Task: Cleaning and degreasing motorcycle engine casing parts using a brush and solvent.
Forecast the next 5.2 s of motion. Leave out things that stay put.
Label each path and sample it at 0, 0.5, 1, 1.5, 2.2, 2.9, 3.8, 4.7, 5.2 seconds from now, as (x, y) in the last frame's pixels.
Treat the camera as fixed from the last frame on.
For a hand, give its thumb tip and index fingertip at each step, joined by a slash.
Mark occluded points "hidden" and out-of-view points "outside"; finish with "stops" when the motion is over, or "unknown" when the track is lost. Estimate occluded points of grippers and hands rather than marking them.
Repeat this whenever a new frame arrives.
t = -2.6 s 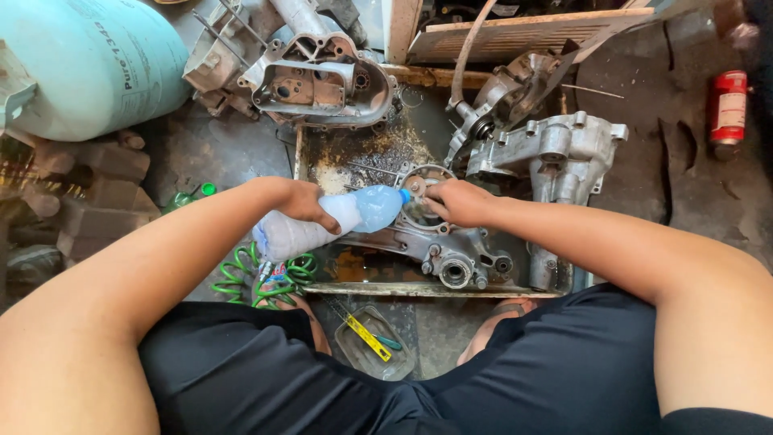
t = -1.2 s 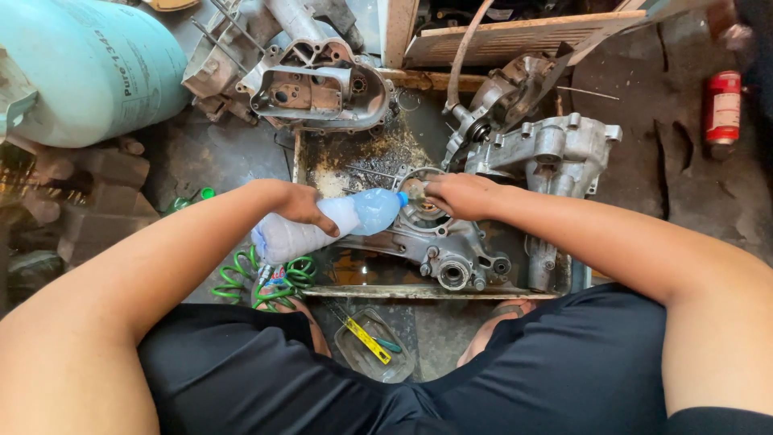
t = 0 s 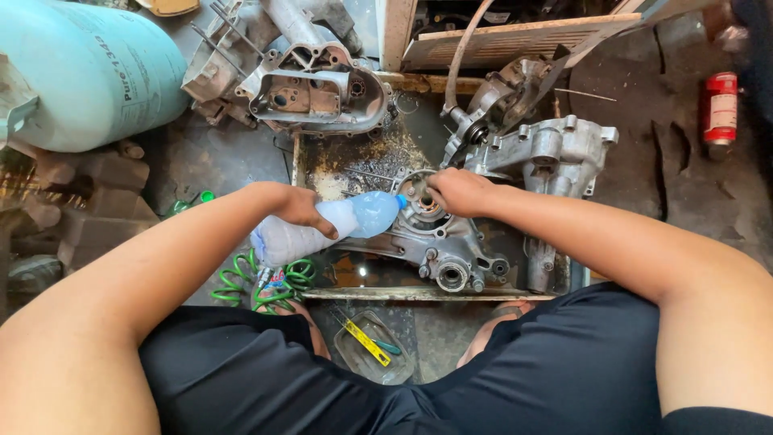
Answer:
paintbrush with wooden handle: (426, 190) (430, 174) (431, 188) (431, 190) (428, 187) (423, 182) (428, 182) (420, 207) (421, 214)
right hand: (428, 191)/(437, 195) (430, 173)/(437, 178) (431, 191)/(439, 195) (427, 193)/(430, 189) (429, 189)/(425, 190) (427, 181)/(423, 181) (429, 184)/(435, 185) (420, 211)/(421, 210) (421, 219)/(424, 221)

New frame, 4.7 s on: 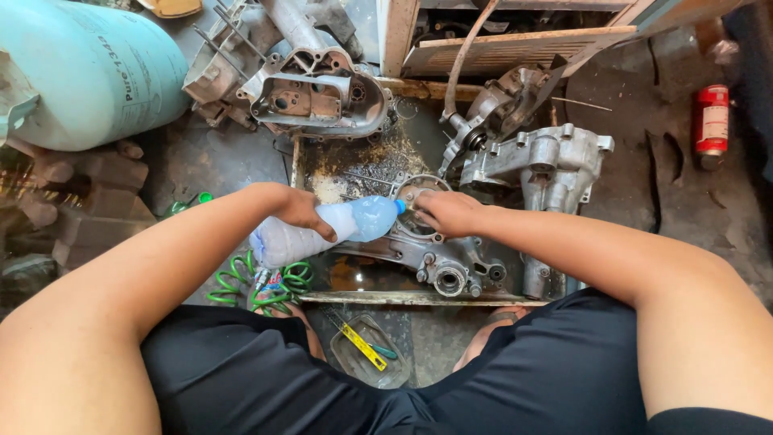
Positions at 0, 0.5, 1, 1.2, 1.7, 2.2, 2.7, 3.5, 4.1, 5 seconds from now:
plastic bottle with blue cap: (326, 230) (325, 228) (325, 229) (326, 229) (327, 230) (327, 229) (326, 229) (327, 230) (342, 235) (369, 191)
paintbrush with wooden handle: (418, 209) (419, 216) (416, 211) (413, 215) (418, 219) (428, 208) (419, 225) (425, 202) (431, 208) (352, 91)
left hand: (340, 244)/(311, 218) (340, 242)/(313, 214) (340, 245)/(312, 219) (340, 244)/(312, 217) (341, 243)/(313, 215) (339, 245)/(312, 215) (337, 246)/(311, 214) (335, 247)/(310, 215) (315, 271)/(311, 227) (360, 253)/(352, 188)
right hand: (419, 213)/(420, 213) (419, 221)/(422, 223) (414, 220)/(424, 220) (415, 222)/(420, 222) (417, 227)/(418, 228) (429, 220)/(441, 217) (423, 234)/(422, 229) (422, 206)/(423, 206) (409, 212)/(426, 219) (364, 170)/(399, 156)

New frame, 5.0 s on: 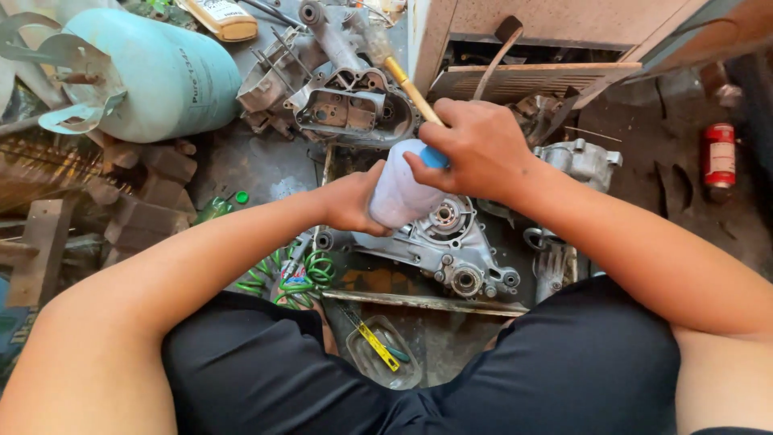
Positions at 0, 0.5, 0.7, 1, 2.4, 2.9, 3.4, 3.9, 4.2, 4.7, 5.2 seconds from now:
plastic bottle with blue cap: (402, 187) (424, 179) (404, 166) (355, 164) (245, 176) stops
paintbrush with wooden handle: (408, 87) (411, 89) (413, 79) (425, 116) (456, 187) (447, 195) (438, 198) (431, 210) (430, 213) (443, 217) (465, 209)
left hand: (395, 234)/(391, 180) (456, 205)/(429, 134) (423, 192)/(404, 128) (370, 171)/(338, 117) (266, 254)/(250, 250) (373, 213)/(366, 206) (377, 217)/(389, 200) (374, 214)/(389, 195) (376, 208)/(391, 193) (362, 214)/(373, 198) (317, 210)/(324, 194)
right hand: (411, 152)/(441, 142) (412, 143)/(430, 134) (397, 146)/(429, 131) (420, 140)/(425, 135) (453, 185)/(454, 183) (443, 200)/(443, 190) (431, 202)/(427, 203) (425, 215)/(433, 216) (424, 217)/(431, 220) (436, 223)/(437, 224) (461, 212)/(466, 210)

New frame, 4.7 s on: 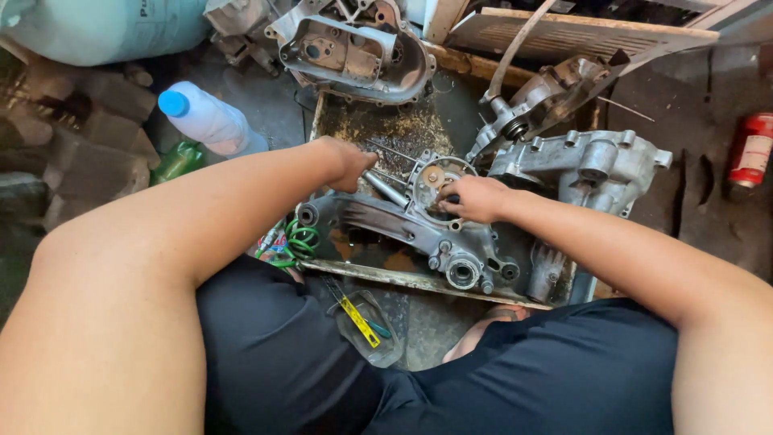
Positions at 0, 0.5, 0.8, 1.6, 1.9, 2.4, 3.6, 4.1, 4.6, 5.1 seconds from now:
paintbrush with wooden handle: (448, 198) (474, 193) (482, 201) (472, 202) (473, 196) (465, 208) (444, 198) (441, 205) (474, 184) (465, 178)
left hand: (353, 186)/(368, 165) (300, 180)/(310, 158) (299, 185)/(306, 169) (293, 195)/(294, 184) (297, 191)/(298, 182) (305, 191)/(306, 183) (318, 226)/(344, 197) (314, 225)/(344, 196) stops
right hand: (439, 205)/(440, 204) (470, 196)/(475, 193) (476, 204)/(479, 202) (467, 214)/(473, 211) (469, 203)/(469, 196) (459, 215)/(461, 210) (436, 196)/(437, 195) (430, 214)/(446, 215) (473, 171)/(469, 173) (458, 171)/(451, 172)

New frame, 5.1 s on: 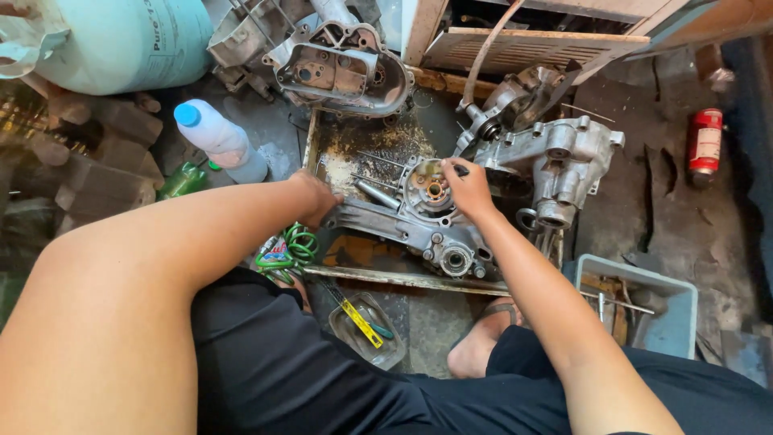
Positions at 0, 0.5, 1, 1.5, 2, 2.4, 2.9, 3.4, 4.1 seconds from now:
paintbrush with wooden handle: (449, 170) (431, 185) (427, 194) (428, 186) (428, 194) (430, 194) (433, 195) (429, 184) (469, 187)
right hand: (443, 164)/(437, 167) (425, 174)/(423, 181) (417, 192)/(419, 192) (421, 180)/(421, 180) (417, 194)/(418, 196) (417, 195)/(419, 195) (424, 189)/(423, 191) (420, 179)/(418, 182) (466, 189)/(460, 190)

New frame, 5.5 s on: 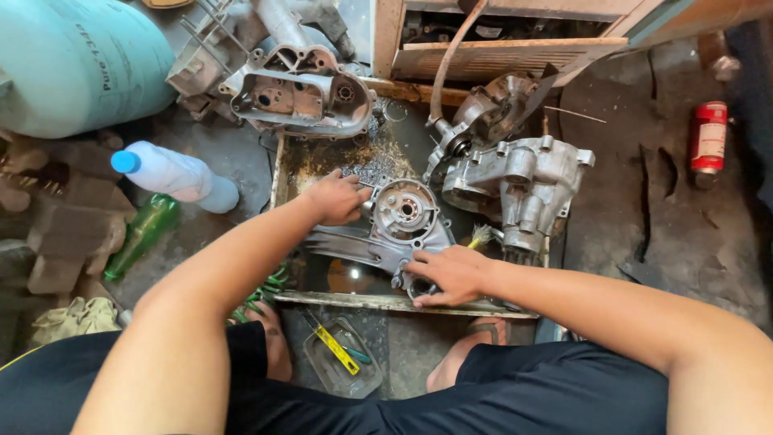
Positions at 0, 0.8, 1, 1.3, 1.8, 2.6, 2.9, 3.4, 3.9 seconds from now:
paintbrush with wooden handle: (472, 245) (453, 244) (457, 237) (463, 225) (458, 198) (413, 218) (435, 224) (456, 305) (456, 308)
aluminium crankcase half with long arm and studs: (397, 247) (383, 260) (377, 261) (372, 252) (367, 221) (367, 231) (371, 232) (372, 237) (361, 244)
left hand: (357, 215)/(360, 196) (263, 266)/(278, 238) (263, 275)/(269, 250) (260, 270)/(258, 244) (256, 240)/(261, 211) (263, 257)/(281, 217) (261, 258)/(277, 221) (254, 261)/(270, 235) (238, 258)/(249, 233)
right hand: (415, 302)/(409, 272) (419, 300)/(405, 281) (437, 303)/(411, 282) (435, 296)/(418, 273) (416, 266)/(396, 239) (408, 228)/(412, 222) (430, 223)/(438, 222) (459, 245)/(460, 252) (444, 245)/(460, 258)

